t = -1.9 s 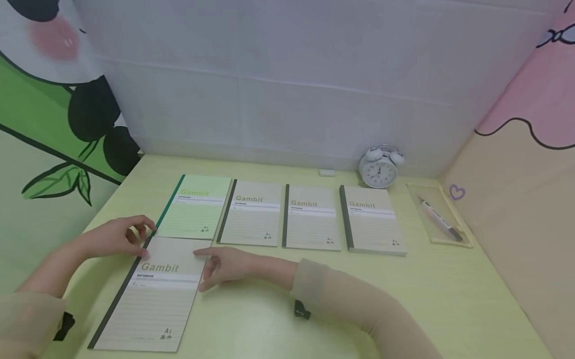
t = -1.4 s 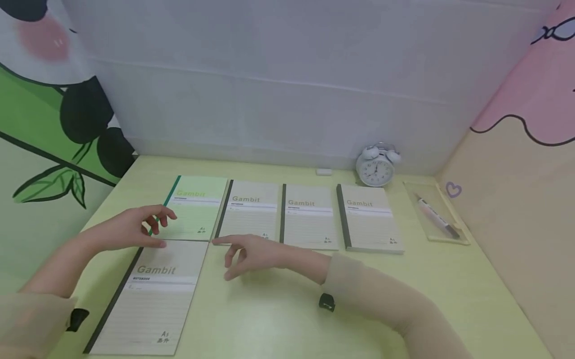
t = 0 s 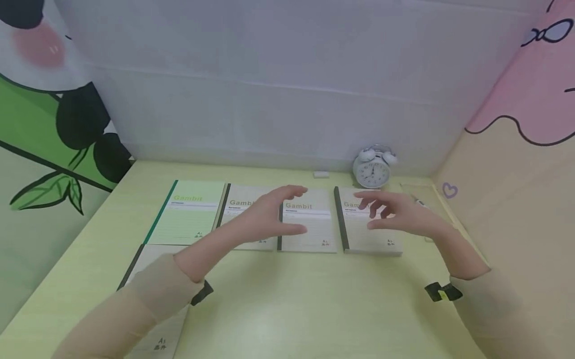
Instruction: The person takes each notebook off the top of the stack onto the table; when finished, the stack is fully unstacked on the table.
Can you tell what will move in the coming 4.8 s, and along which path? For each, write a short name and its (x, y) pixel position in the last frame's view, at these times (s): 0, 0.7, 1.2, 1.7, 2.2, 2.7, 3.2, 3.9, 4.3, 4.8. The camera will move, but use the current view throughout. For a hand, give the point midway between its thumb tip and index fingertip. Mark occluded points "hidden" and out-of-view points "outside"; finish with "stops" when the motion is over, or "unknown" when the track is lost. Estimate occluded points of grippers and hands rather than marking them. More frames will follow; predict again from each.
beige Gambit notebook: (367, 218) (367, 218) (367, 218) (365, 217) (366, 215) (369, 213) (364, 204) (354, 197) (337, 195) (310, 199)
left hand: (298, 209) (332, 211) (335, 211) (332, 213) (335, 213) (336, 209) (331, 196) (318, 186) (303, 180) (276, 183)
right hand: (352, 211) (376, 203) (377, 208) (375, 215) (376, 212) (383, 204) (379, 196) (370, 186) (357, 184) (334, 190)

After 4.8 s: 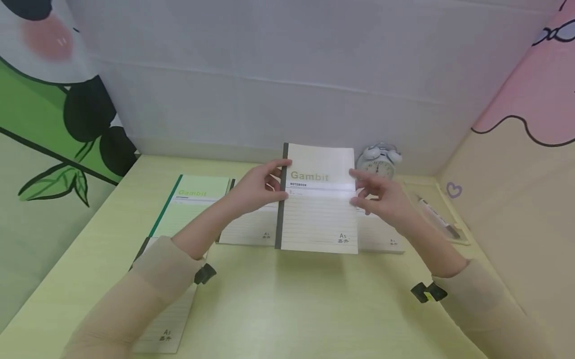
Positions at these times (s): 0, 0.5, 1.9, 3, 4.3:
beige Gambit notebook: (318, 195) (291, 221) (243, 296) (253, 306) (253, 306)
left hand: (282, 179) (254, 198) (215, 263) (221, 255) (311, 207)
right hand: (341, 187) (316, 207) (262, 272) (275, 264) (370, 210)

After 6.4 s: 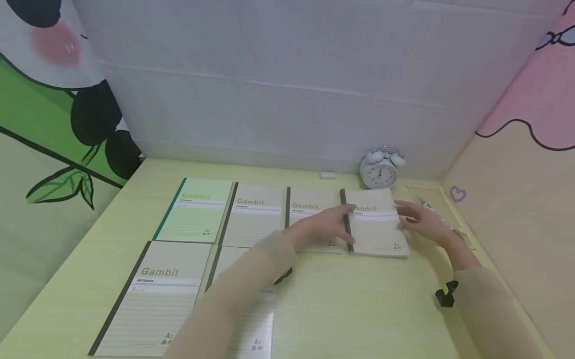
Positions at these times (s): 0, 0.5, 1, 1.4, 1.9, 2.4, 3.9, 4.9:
beige Gambit notebook: (376, 220) (367, 225) (375, 225) (378, 224) (382, 218) (382, 209) (344, 238) (322, 302)
left hand: (346, 223) (336, 218) (345, 221) (345, 222) (347, 213) (345, 201) (311, 216) (290, 274)
right hand: (385, 212) (386, 217) (385, 216) (387, 211) (392, 209) (394, 197) (364, 216) (334, 270)

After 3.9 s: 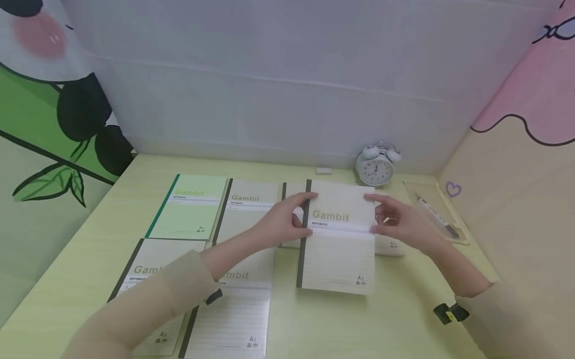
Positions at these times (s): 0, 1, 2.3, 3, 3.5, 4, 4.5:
beige Gambit notebook: (339, 234) (317, 299) stops
beige Gambit notebook: (386, 242) (386, 242) (386, 242) (386, 242) (386, 242) (371, 221) (372, 221)
left hand: (306, 213) (285, 271) (305, 233) (337, 211) stops
right hand: (359, 213) (328, 267) (346, 241) (384, 204) stops

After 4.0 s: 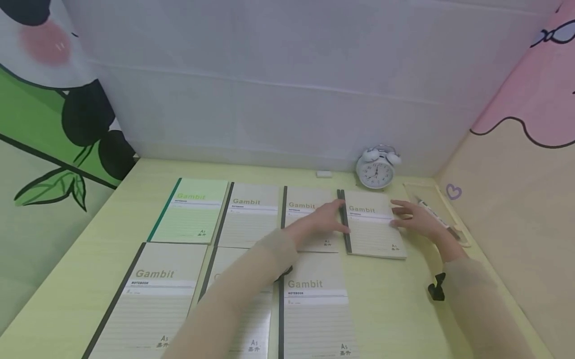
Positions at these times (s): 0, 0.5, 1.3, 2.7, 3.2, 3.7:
beige Gambit notebook: (373, 222) (374, 222) (378, 215) (403, 255) (401, 285) (398, 305)
left hand: (339, 214) (340, 214) (342, 204) (360, 232) (352, 263) (341, 278)
right hand: (382, 211) (384, 208) (389, 199) (412, 223) (409, 249) (403, 269)

